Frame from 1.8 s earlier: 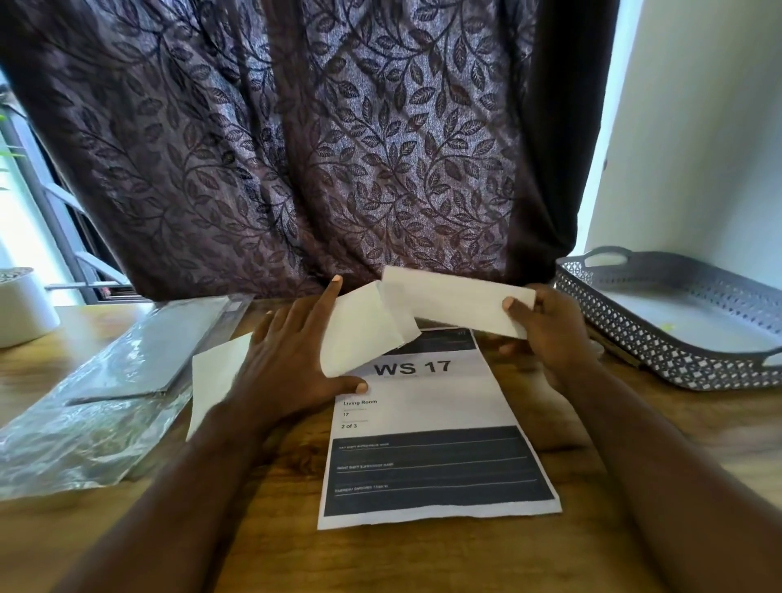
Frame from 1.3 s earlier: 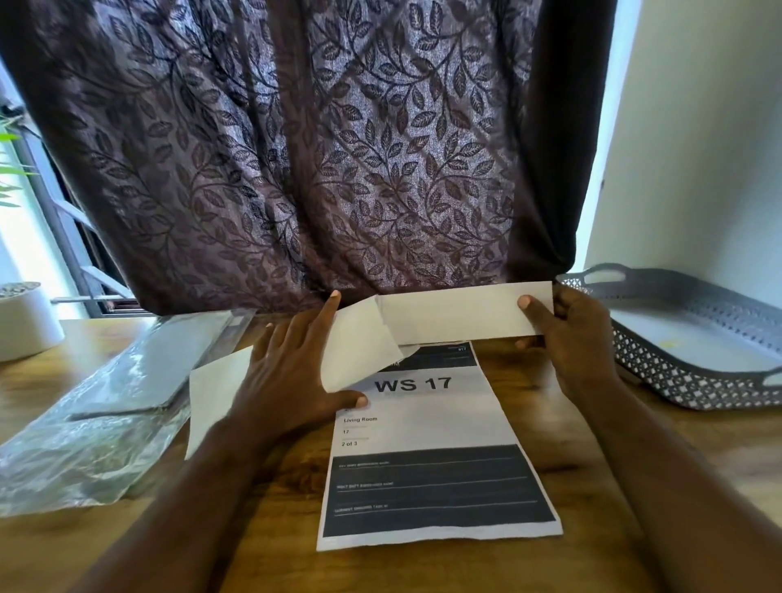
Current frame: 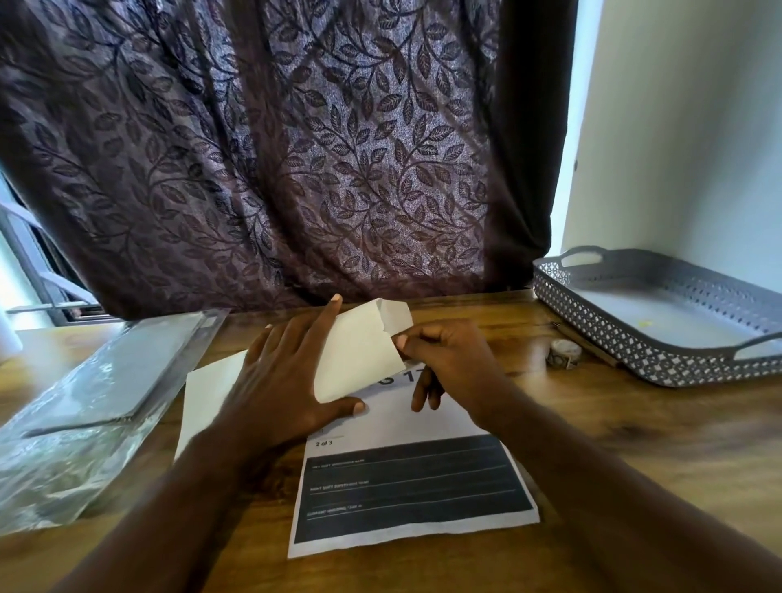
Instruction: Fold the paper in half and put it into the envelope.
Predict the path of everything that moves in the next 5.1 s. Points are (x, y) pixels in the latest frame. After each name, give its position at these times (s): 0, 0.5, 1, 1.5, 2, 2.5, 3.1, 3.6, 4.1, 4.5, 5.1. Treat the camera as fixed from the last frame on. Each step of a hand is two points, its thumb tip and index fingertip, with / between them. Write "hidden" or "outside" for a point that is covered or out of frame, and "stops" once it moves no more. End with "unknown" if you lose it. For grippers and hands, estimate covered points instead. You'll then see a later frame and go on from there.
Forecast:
long white envelope: (301, 372) (304, 380) (305, 375) (333, 365) (371, 418) (392, 445) (400, 460) (393, 465) (394, 452) (401, 444) (340, 382)
folded white paper: (402, 346) (436, 335) hidden hidden hidden hidden hidden hidden hidden hidden hidden
left hand: (367, 408)/(332, 302) (364, 415)/(349, 310) (378, 425)/(342, 304) (292, 327)/(277, 319) (349, 376)/(359, 359) (393, 345)/(399, 344) (384, 346)/(386, 353) (392, 349)/(393, 353) (359, 341)/(371, 351) (368, 343)/(373, 344) unknown
right hand: (404, 339)/(393, 344) (376, 352)/(376, 373) (404, 321)/(409, 322) (408, 342)/(415, 317) (450, 317)/(450, 311) (431, 323)/(427, 334) (419, 353)/(417, 351) (407, 360)/(415, 364) (429, 354)/(423, 354) (445, 350)/(436, 347) (425, 311)/(409, 312)

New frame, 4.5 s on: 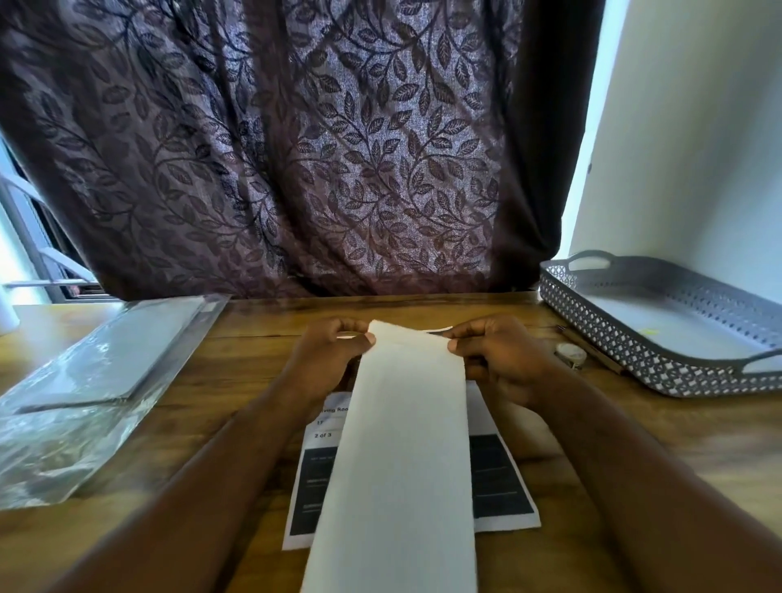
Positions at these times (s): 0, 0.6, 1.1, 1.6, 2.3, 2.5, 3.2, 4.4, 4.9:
long white envelope: (403, 440) (347, 374) (432, 427) (426, 449) (426, 458) stops
small roll of stamps: (569, 357) (569, 357) (569, 357) (569, 357) (567, 361) (569, 361) (450, 357) (437, 366) (474, 360)
right hand: (450, 347)/(440, 344) (433, 306)/(416, 306) (441, 334)/(438, 345) (435, 356)/(452, 362) (579, 354)/(575, 343) (571, 364)/(572, 354) (452, 369)/(459, 367) (441, 379)/(443, 372) (466, 367)/(483, 347)

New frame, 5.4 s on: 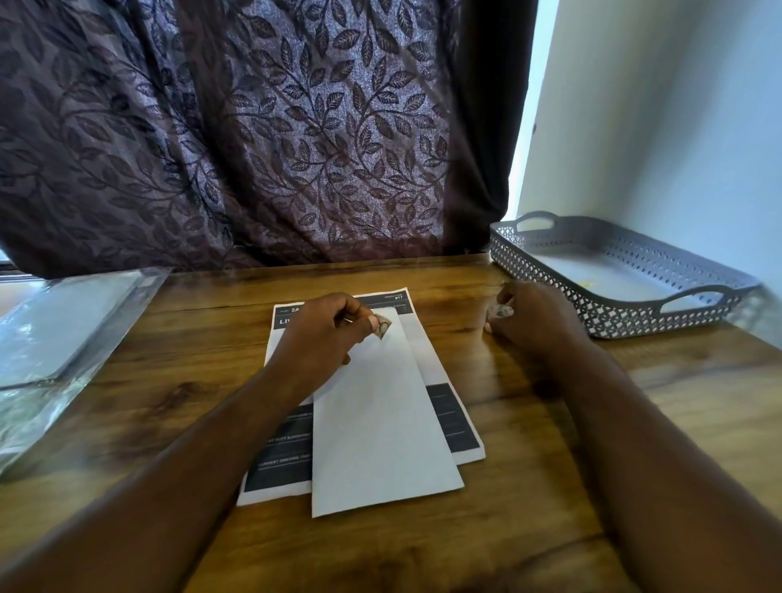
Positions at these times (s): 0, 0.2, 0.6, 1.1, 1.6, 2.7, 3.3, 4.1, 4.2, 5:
long white envelope: (378, 408) (378, 408) (378, 408) (384, 410) (408, 442) stops
small brown stamp: (381, 325) (378, 325) (374, 320) (396, 319) (404, 322) (401, 338) (402, 339) stops
left hand: (370, 315)/(370, 321) (369, 312)/(369, 321) (366, 308)/(367, 318) (366, 341)/(350, 310) (396, 369)/(368, 334) (395, 366)/(393, 329) (394, 366)/(392, 327) (396, 368)/(400, 327) stops
right hand: (488, 318)/(499, 298) (470, 287)/(485, 278) (374, 322)/(386, 333) (399, 320)/(399, 332) (410, 318)/(416, 331) (398, 329)/(409, 327) (401, 337)/(413, 330) (384, 331)/(410, 322) (384, 333)/(411, 321) (409, 343)/(416, 326)

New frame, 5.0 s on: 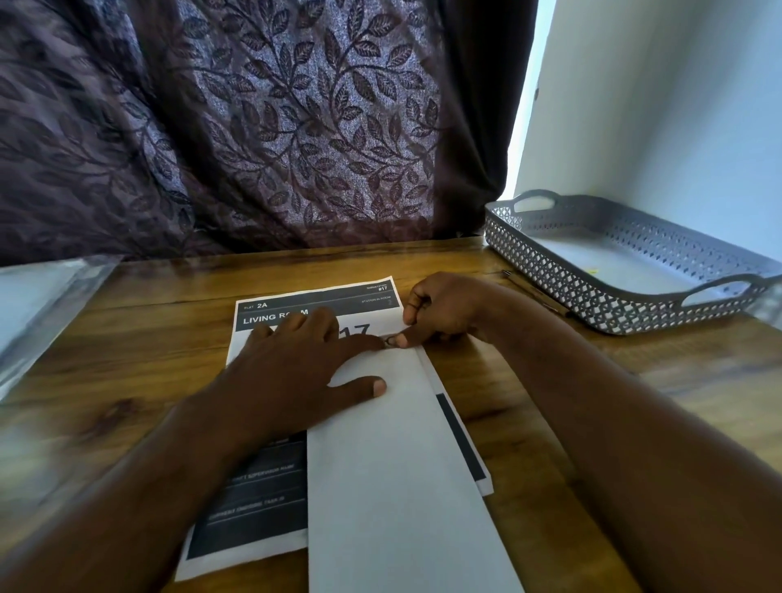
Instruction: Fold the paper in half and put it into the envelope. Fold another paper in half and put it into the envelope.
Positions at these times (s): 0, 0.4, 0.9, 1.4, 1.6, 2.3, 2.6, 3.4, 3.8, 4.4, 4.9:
long white envelope: (391, 459) (391, 459) (391, 459) (391, 459) (391, 459) (391, 459) (391, 459) (388, 407) (415, 386) (355, 304) (606, 204)
small brown stamp: (393, 341) (391, 342) (391, 342) (391, 342) (391, 342) (391, 342) (391, 342) (391, 283) (422, 248) (297, 211) (581, 108)
left hand: (380, 380)/(383, 325) (381, 387)/(369, 325) (381, 383)/(379, 325) (385, 386)/(378, 329) (386, 391)/(374, 333) (383, 388)/(382, 343) (376, 384)/(352, 319) (318, 298)/(316, 273) (381, 336)/(386, 327) (303, 291)/(310, 279) (480, 310)/(489, 311)
right hand: (395, 345)/(403, 324) (379, 326)/(405, 324) (388, 331)/(404, 324) (393, 332)/(405, 325) (401, 331)/(408, 327) (407, 339)/(406, 323) (390, 343)/(401, 325) (390, 282)/(392, 292) (422, 249)/(419, 257) (440, 325)/(438, 324) (691, 235)/(680, 232)

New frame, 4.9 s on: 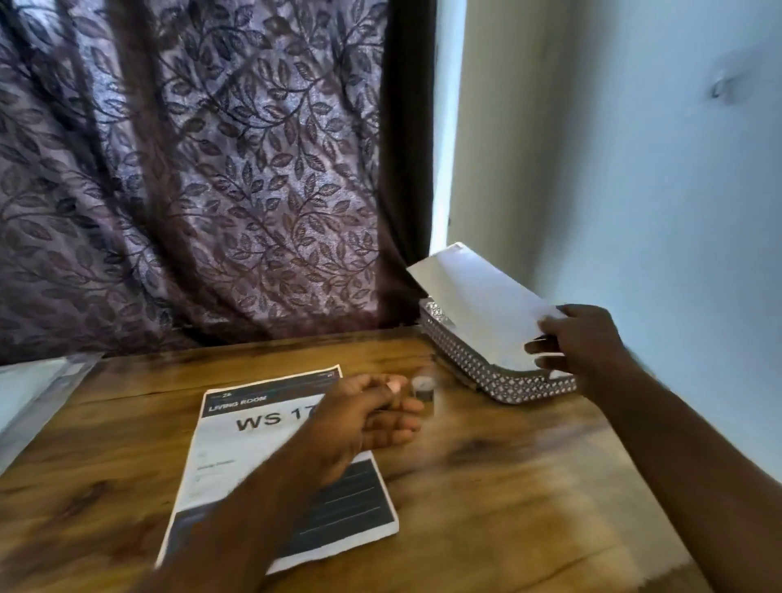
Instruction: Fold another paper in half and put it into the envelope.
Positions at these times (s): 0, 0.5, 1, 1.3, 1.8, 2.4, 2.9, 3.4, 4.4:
long white envelope: (486, 306) (500, 331) (489, 342) stops
printed WS 17 sheet: (263, 452) (263, 452) (263, 452) (263, 452) (263, 452) (263, 452) (296, 463) (294, 457) (304, 433)
small brown stamp: (458, 247) (466, 288) (473, 320) (473, 320) (473, 320) hidden hidden hidden hidden
left hand: (397, 385)/(406, 385) (533, 431)/(524, 421) (525, 429)/(522, 416) (525, 429)/(523, 418) (540, 445)/(550, 444) (284, 384)/(297, 384) (267, 415)/(274, 408) (255, 408)/(264, 409) (224, 381)/(232, 379)
right hand: (543, 327)/(535, 325) (542, 333)/(546, 338) (537, 343)/(534, 341) (527, 336)/(529, 337) (491, 366)/(494, 355) (340, 391)/(342, 376) (342, 376)/(342, 381) (336, 385)/(338, 375) (350, 363)/(346, 353)

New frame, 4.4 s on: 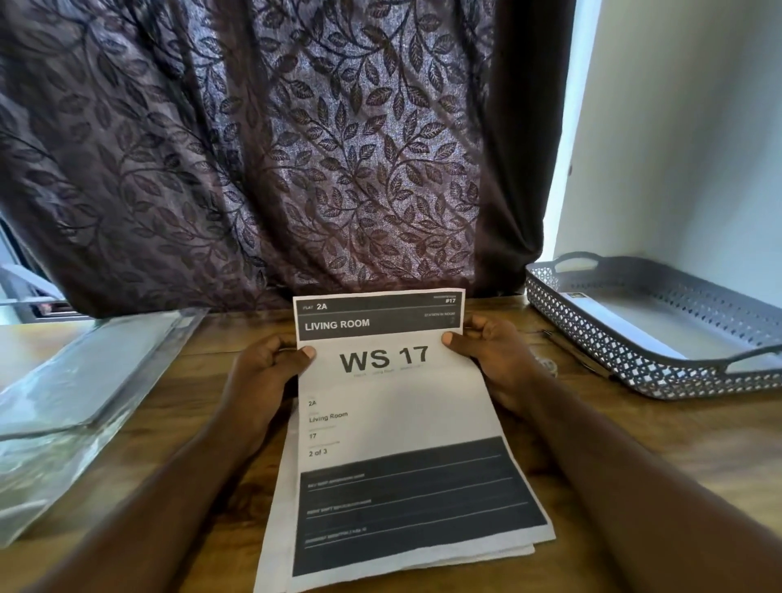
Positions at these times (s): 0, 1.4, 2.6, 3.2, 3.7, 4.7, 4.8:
printed WS 17 sheet: (397, 416) (399, 454) (320, 467) (368, 425) (378, 405) stops
left hand: (310, 350)/(317, 348) (343, 362)/(347, 359) (352, 356)/(353, 346) (300, 347)/(306, 349) (286, 333)/(288, 337) (311, 363)/(316, 350) (313, 359)/(318, 357)
right hand: (443, 339)/(438, 326) (355, 359)/(356, 355) (373, 355)/(371, 353) (430, 336)/(433, 339) (431, 354)/(426, 337) (429, 362)/(423, 342) (426, 360)/(420, 343)

